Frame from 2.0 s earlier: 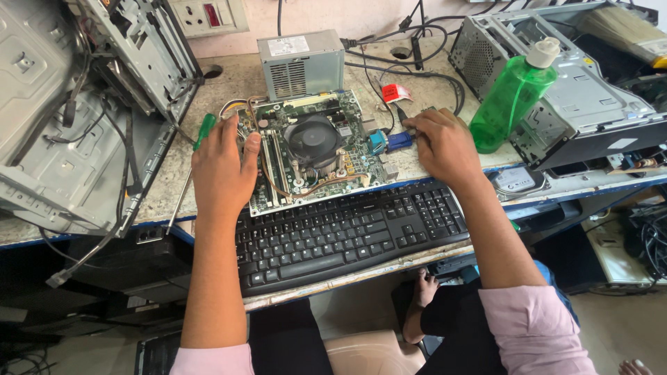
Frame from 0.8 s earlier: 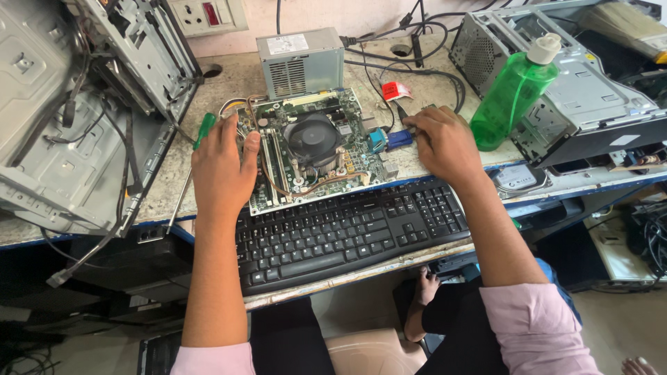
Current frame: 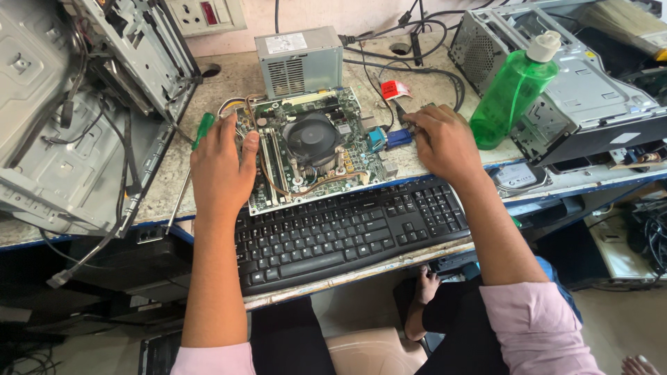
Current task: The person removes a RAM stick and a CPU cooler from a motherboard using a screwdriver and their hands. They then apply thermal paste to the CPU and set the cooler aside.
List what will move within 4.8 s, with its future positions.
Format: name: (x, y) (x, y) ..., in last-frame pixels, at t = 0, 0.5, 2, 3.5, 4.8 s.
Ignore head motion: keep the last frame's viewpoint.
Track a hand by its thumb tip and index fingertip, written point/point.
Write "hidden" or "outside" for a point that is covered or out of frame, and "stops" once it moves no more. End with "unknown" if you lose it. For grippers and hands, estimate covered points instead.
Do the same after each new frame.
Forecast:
green-handled screwdriver: (200, 138) (200, 138) (200, 138) (200, 138) (146, 121)

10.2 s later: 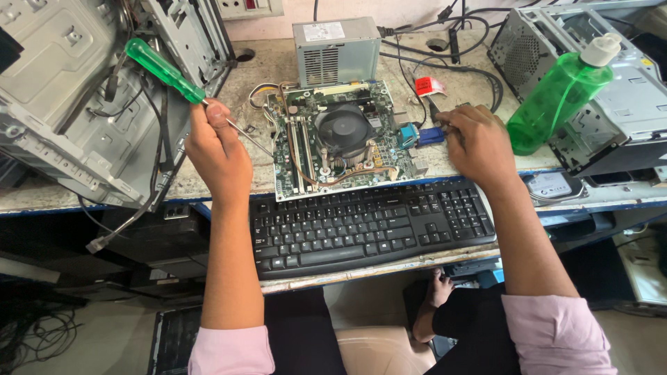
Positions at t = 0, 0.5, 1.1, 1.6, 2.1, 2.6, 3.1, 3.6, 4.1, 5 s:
green-handled screwdriver: (195, 96) (196, 96) (197, 97) (197, 96) (197, 96) (197, 94) (220, 78) (241, 68) (189, 77) (204, 73)
left hand: (213, 103)/(224, 109) (213, 102)/(224, 110) (214, 103)/(225, 110) (215, 103)/(225, 110) (215, 103)/(225, 110) (215, 103)/(226, 111) (243, 108)/(249, 113) (262, 113)/(261, 115) (238, 107)/(244, 112) (243, 106)/(251, 114)

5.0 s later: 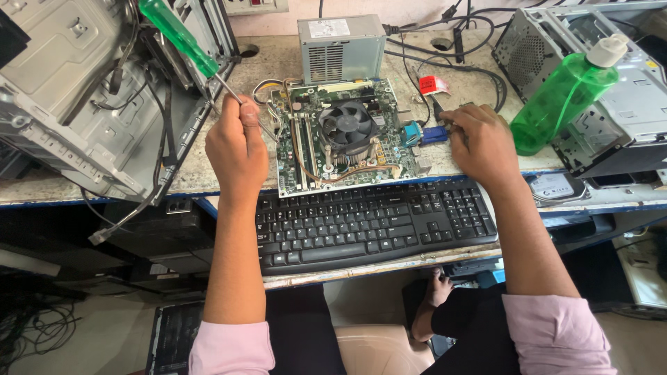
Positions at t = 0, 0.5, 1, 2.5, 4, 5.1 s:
green-handled screwdriver: (210, 68) (217, 66) (230, 66) (225, 63) (241, 110) (241, 110)
left hand: (248, 102)/(255, 111) (251, 108)/(254, 108) (257, 111)/(260, 113) (248, 105)/(245, 122) (287, 126)/(272, 125) (284, 125)/(273, 133)
right hand: (457, 131)/(443, 118) (457, 131)/(443, 117) (457, 131)/(443, 117) (455, 132)/(443, 117) (456, 132)/(443, 118) (426, 134)/(424, 127)

